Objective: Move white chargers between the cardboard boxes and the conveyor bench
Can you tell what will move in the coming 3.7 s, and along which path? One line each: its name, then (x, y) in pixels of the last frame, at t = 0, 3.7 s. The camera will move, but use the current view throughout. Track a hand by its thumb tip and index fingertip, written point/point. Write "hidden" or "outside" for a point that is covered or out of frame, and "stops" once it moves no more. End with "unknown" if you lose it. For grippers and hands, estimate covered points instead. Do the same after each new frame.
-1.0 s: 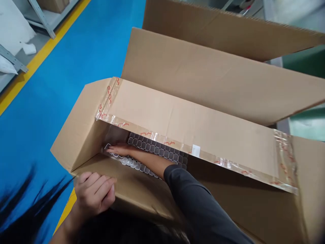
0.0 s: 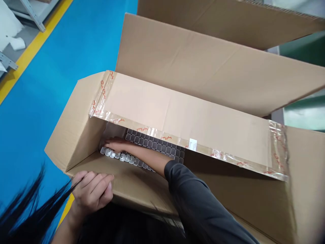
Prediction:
left hand: (107, 180)/(112, 177) (105, 174)/(103, 172)

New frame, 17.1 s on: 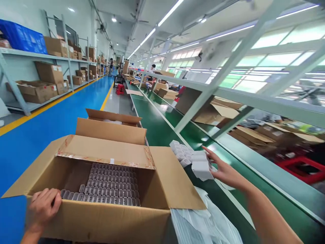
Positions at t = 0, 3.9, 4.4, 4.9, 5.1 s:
white charger: hidden (228, 186) (221, 183) (221, 189) (221, 189)

